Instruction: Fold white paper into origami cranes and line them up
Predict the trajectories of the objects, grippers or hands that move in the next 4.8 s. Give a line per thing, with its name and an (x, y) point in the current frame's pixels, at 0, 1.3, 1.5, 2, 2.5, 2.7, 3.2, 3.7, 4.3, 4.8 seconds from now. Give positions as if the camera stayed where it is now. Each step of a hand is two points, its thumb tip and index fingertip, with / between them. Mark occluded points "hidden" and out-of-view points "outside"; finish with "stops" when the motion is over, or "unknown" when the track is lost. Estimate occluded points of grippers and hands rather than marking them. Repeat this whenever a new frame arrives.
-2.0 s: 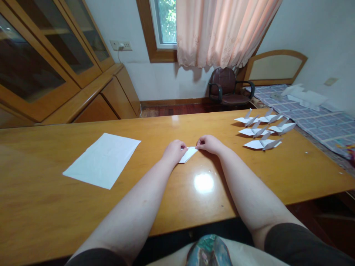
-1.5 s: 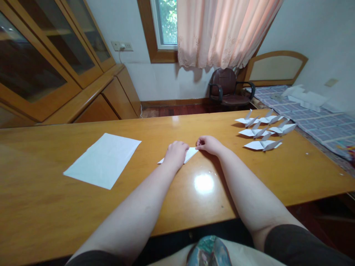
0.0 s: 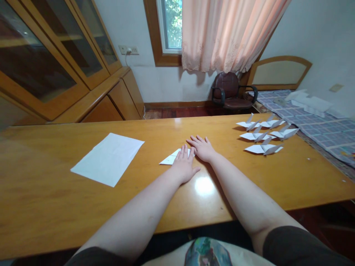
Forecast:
left hand: (201, 168)/(193, 149) (170, 165)/(161, 148) (186, 168)/(184, 150) (183, 165)/(184, 154) (183, 165)/(183, 160) (184, 166)/(181, 159) (184, 165)/(182, 160) (183, 162)/(182, 162) (182, 159)/(180, 163) (180, 157)/(180, 162)

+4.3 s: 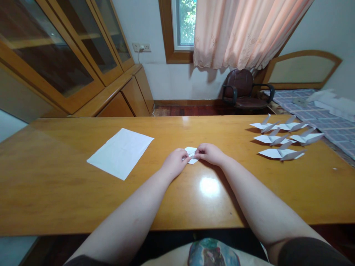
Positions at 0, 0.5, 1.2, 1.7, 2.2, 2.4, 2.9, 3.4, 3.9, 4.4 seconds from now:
left hand: (190, 158)/(188, 161) (188, 156)/(188, 160) (188, 157)/(187, 160) (188, 157)/(187, 159) (191, 161)/(192, 160) (193, 167)/(193, 158) (198, 172)/(195, 158) (199, 174)/(195, 159) (199, 174)/(194, 158) (201, 171)/(195, 154)

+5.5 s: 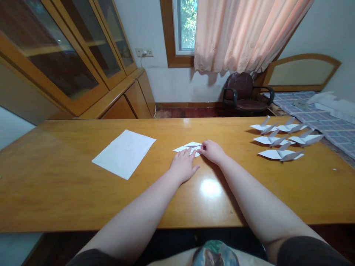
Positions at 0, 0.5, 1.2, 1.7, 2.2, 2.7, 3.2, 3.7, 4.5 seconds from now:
partly folded white paper crane: (191, 148) (193, 149) (193, 150) (191, 152) (193, 156) (192, 154) (194, 151) stops
left hand: (199, 166)/(195, 151) (199, 166)/(195, 151) (187, 156)/(185, 156) (188, 155)/(190, 149) (191, 160)/(190, 151) (188, 157)/(189, 148) (189, 157)/(191, 153) (191, 159)/(190, 160) (191, 155)/(190, 157)
right hand: (198, 150)/(202, 151) (204, 151)/(206, 148) (204, 150)/(204, 147) (198, 154)/(194, 154) (196, 154)/(197, 151) (197, 153)/(195, 150) (201, 153)/(200, 155) (198, 159)/(200, 159) (198, 154)/(200, 156)

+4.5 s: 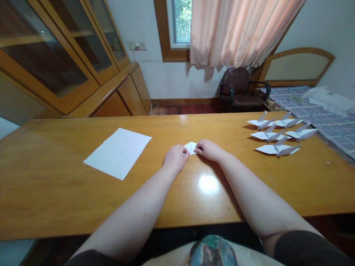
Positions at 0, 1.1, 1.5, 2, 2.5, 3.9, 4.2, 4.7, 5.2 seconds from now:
left hand: (188, 153)/(187, 154) (189, 155)/(191, 155) (198, 165)/(195, 154) (198, 167)/(192, 157) (192, 163)/(184, 152) unknown
right hand: (195, 151)/(198, 153) (195, 151)/(197, 152) (195, 151)/(198, 153) (195, 151)/(198, 153) (195, 151)/(197, 153) (197, 153)/(201, 153) (198, 153)/(201, 153) (205, 153)/(206, 152) (205, 153)/(206, 152)

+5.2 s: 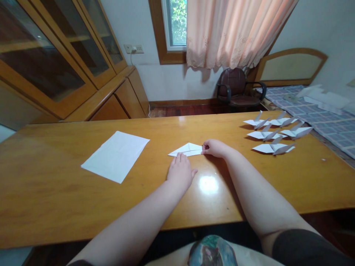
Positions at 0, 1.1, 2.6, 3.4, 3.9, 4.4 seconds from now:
left hand: (196, 170)/(187, 157) (183, 162)/(183, 162) (182, 165)/(182, 162) (192, 166)/(189, 155) (194, 163)/(192, 154) (184, 158)/(187, 153)
right hand: (203, 154)/(204, 153) (196, 153)/(200, 154) (191, 154)/(196, 155) (202, 152)/(206, 149) (196, 152)/(192, 151) (193, 159)/(189, 152)

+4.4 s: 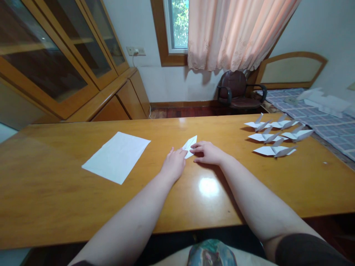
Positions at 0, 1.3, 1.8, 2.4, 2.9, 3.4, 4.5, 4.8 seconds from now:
right hand: (194, 161)/(190, 154) (192, 152)/(192, 154) (192, 152)/(195, 154) stops

